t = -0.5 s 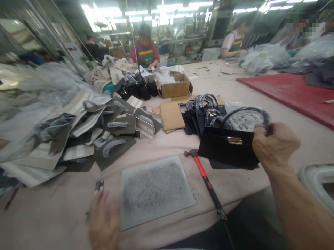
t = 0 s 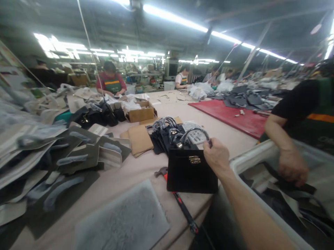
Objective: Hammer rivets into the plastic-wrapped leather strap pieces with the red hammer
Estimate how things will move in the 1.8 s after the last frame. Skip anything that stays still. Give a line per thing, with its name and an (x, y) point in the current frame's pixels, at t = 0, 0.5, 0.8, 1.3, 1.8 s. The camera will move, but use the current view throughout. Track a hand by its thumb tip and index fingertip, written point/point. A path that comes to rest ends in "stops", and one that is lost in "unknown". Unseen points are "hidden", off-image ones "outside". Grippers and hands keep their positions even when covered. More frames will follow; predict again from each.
black leather handbag panel with handle and metal clasp: (192, 169) (170, 187) (143, 224) (141, 214) (141, 214)
right hand: (205, 141)/(206, 144) (188, 149)/(188, 152) (149, 178)/(152, 173) unknown

